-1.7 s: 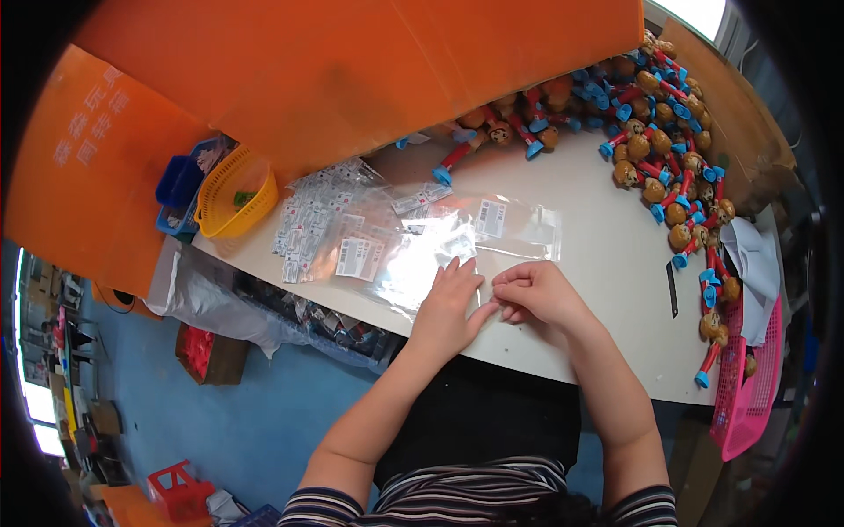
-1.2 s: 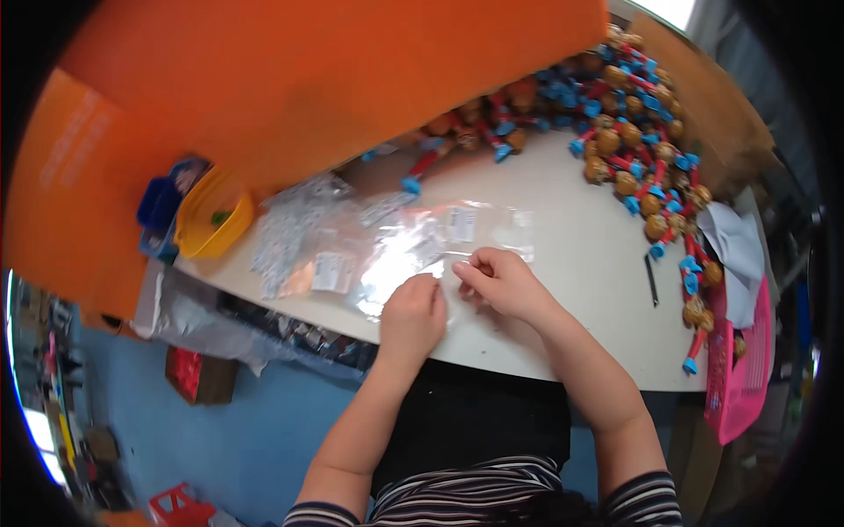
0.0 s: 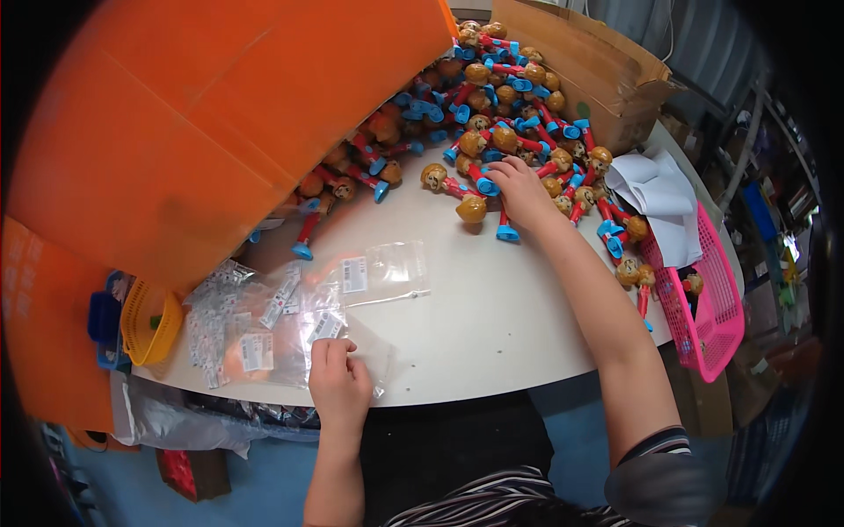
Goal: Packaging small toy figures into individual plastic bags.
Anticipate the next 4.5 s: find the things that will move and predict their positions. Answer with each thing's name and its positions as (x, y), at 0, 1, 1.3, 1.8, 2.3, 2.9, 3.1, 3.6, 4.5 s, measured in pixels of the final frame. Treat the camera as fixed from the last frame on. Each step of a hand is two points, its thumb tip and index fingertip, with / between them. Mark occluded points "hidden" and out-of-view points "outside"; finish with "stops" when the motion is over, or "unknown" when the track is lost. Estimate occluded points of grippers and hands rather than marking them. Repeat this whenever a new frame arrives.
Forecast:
toy figure with brown head, red body and blue base: (508, 211) (426, 337) (412, 352) (394, 346) (376, 355) (376, 330) (373, 335) (380, 326) (377, 319)
clear plastic bag with printed header and barcode label: (324, 332) (332, 328) (338, 306) (333, 325) (336, 345) (354, 325) (358, 330) (375, 321) (368, 314)
left hand: (348, 361)/(350, 349) (375, 344)/(371, 340) (378, 341)/(375, 336) (386, 346)/(382, 339) (387, 360)/(383, 354) (404, 367)/(398, 356) (416, 373)/(412, 359) (404, 373)/(347, 347) (394, 363)/(371, 348)
right hand: (502, 191)/(489, 172) (447, 340)/(448, 346) (429, 362)/(431, 343) (425, 371)/(413, 344) (421, 373)/(407, 352) (430, 352)/(437, 331) (425, 346)/(427, 318) (430, 345)/(424, 324) (409, 359)/(412, 323)

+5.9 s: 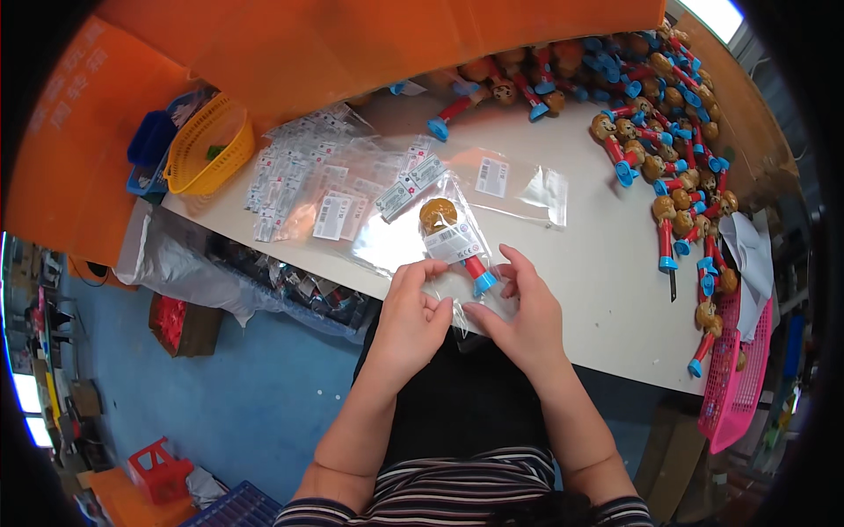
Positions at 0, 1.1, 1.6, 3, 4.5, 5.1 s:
toy figure with brown head, red body and blue base: (458, 244) (467, 233) (461, 239) (503, 232) (491, 244) (496, 260)
clear plastic bag with printed header and barcode label: (448, 240) (461, 229) (456, 232) (506, 225) (485, 237) (488, 244)
left hand: (448, 302)/(441, 267) (502, 328)/(502, 316) (503, 327)/(500, 318) (239, 216)/(246, 220) (465, 328)/(477, 314) (470, 319)/(464, 318)
right hand: (477, 305)/(502, 251) (512, 300)/(510, 282) (513, 306)/(515, 283) (524, 298)/(541, 297) (542, 317)/(536, 303) (539, 317)/(539, 316)

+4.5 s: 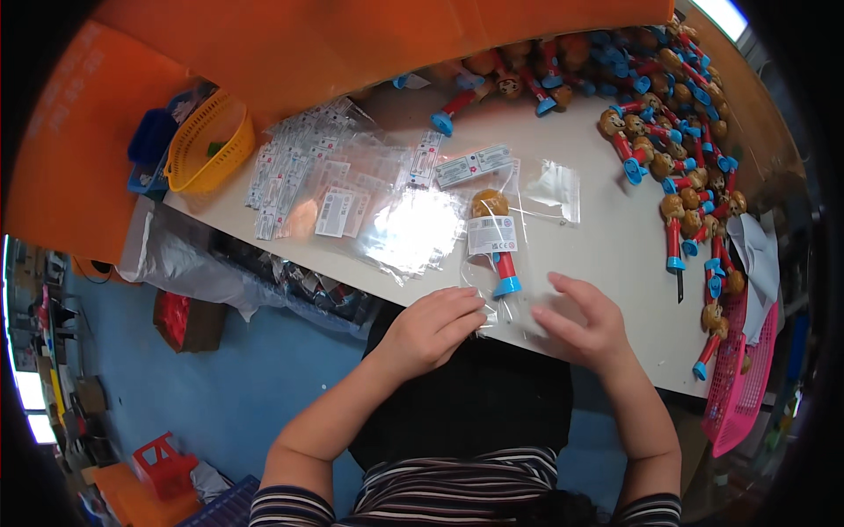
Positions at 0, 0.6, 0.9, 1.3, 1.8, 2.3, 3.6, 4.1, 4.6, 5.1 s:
toy figure with brown head, red body and blue base: (497, 242) (503, 258) (506, 259) (503, 265) (501, 286) (488, 339) (468, 323) (467, 311) (478, 316) (483, 321)
clear plastic bag with printed header and barcode label: (492, 235) (495, 242) (498, 244) (495, 249) (493, 276) (490, 326) (460, 317) (461, 308) (472, 315) (476, 320)
left hand: (470, 328)/(482, 313) (475, 319)/(469, 318) (477, 312)/(463, 319) (489, 312)/(467, 278) (484, 317)/(472, 284) (480, 351)/(459, 290) (423, 279)/(446, 247) (454, 288)/(435, 244) (430, 272)/(448, 251) (440, 275)/(466, 265)
right hand: (548, 317)/(543, 304) (546, 317)/(546, 316) (547, 311)/(544, 319) (543, 312)/(545, 314) (544, 339)/(553, 334) (518, 385)/(524, 374) (494, 371)/(478, 357) (487, 371)/(483, 344) (499, 373)/(493, 343) (501, 380)/(488, 342)

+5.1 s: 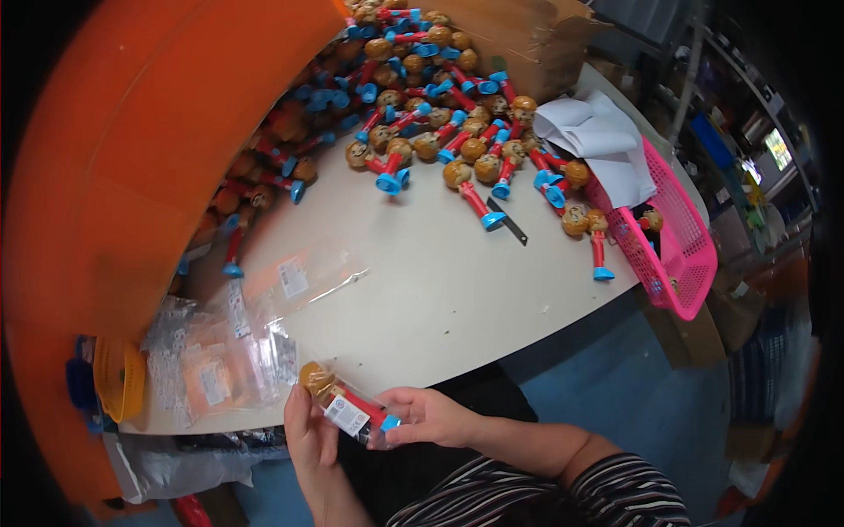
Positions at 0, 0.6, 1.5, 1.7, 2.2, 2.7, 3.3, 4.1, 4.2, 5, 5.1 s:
toy figure with brown head, red body and blue base: (347, 398) (362, 388) (365, 381) (371, 369) (371, 376) (361, 391) (361, 391) (339, 386) stops
clear plastic bag with printed header and barcode label: (342, 401) (349, 376) (359, 365) (360, 360) (363, 366) (352, 386) (354, 386) (330, 383) (329, 384) (324, 384) (323, 385)
left hand: (292, 387)/(312, 364) (310, 366)/(289, 360) (332, 372)/(295, 357) (343, 370)/(308, 350) (348, 374)/(317, 351) (345, 376)/(316, 353) (337, 381)/(312, 353) (286, 381)/(283, 353) (283, 381)/(281, 350) (282, 377)/(295, 358) (292, 372)/(306, 356)
right hand: (389, 433)/(367, 409) (408, 415)/(397, 384) (389, 388)/(377, 368) (383, 345)/(371, 346) (370, 352)/(359, 346) (368, 374)/(362, 361) (363, 370)/(362, 370) (389, 407)/(377, 381) (389, 407)/(377, 383) (377, 416)/(378, 391) (375, 416)/(371, 394)

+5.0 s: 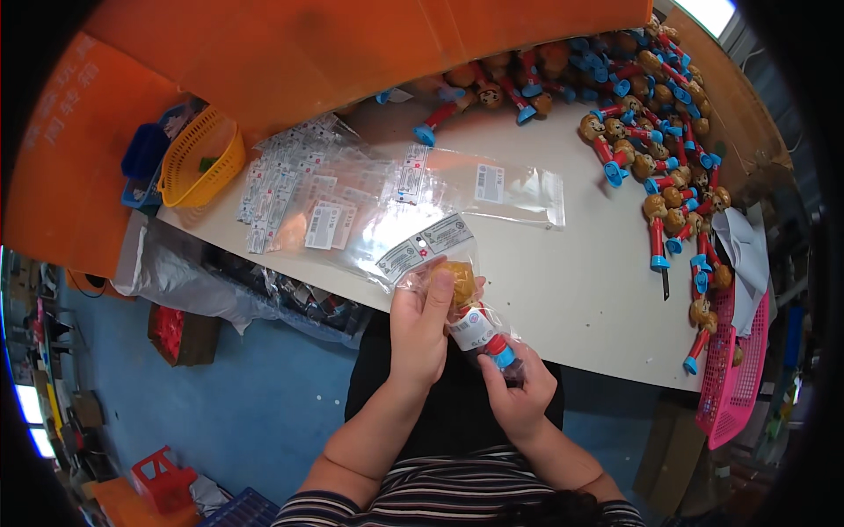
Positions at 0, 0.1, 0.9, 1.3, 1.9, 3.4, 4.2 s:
toy figure with brown head, red body and blue base: (475, 316) (467, 314) (467, 322) (469, 320) (462, 327) (472, 341) (462, 328)
clear plastic bag with printed header and barcode label: (462, 300) (455, 300) (458, 305) (461, 310) (459, 320) (475, 319) (453, 307)
left hand: (435, 270)/(448, 258) (442, 270)/(453, 263) (430, 273)/(453, 263) (444, 286)/(442, 262) (426, 284)/(457, 268) (441, 295)/(453, 278) (419, 294)/(424, 272)
right hand: (482, 360)/(500, 337) (482, 359)/(491, 336) (524, 322)/(483, 327) (496, 316)/(479, 303) (484, 310)/(483, 304) (494, 312)/(497, 307) (515, 369)/(493, 350)

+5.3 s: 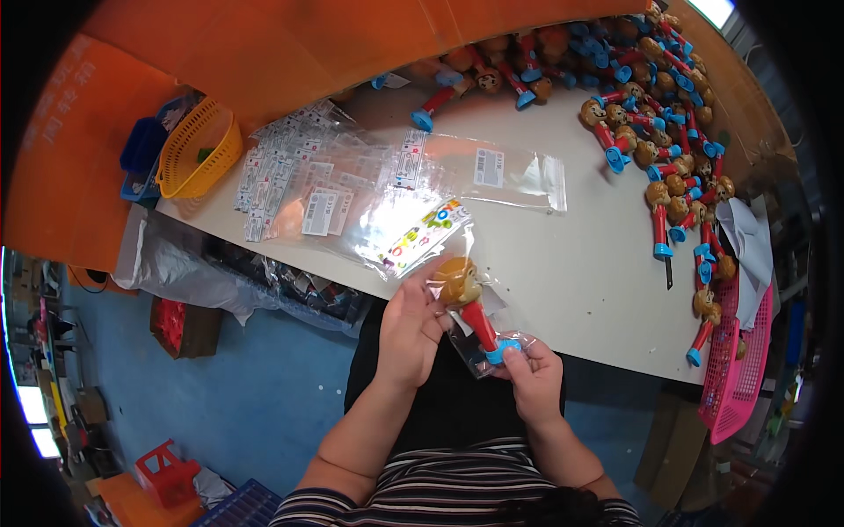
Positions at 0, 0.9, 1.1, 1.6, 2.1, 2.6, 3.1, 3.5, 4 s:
toy figure with brown head, red body and blue base: (473, 311) (485, 311) (483, 311) (476, 316) (482, 311) (497, 316) (500, 320) (495, 309) (487, 320)
clear plastic bag with printed header and barcode label: (462, 292) (477, 290) (475, 294) (472, 297) (477, 296) (490, 295) (496, 304) (490, 293) (479, 299)
left hand: (409, 279)/(433, 255) (461, 304)/(456, 291) (460, 301)/(449, 288) (462, 289)/(444, 252) (448, 283)/(458, 252) (464, 289)/(461, 246) (480, 300)/(457, 246) (471, 284)/(448, 245) (447, 253)/(443, 246)
right hand: (499, 355)/(497, 337) (487, 369)/(502, 345) (482, 367)/(504, 344) (496, 362)/(499, 331) (520, 354)/(491, 339) (533, 345)/(509, 340) (536, 342)/(497, 335) (518, 363)/(507, 332) (520, 368)/(500, 341)

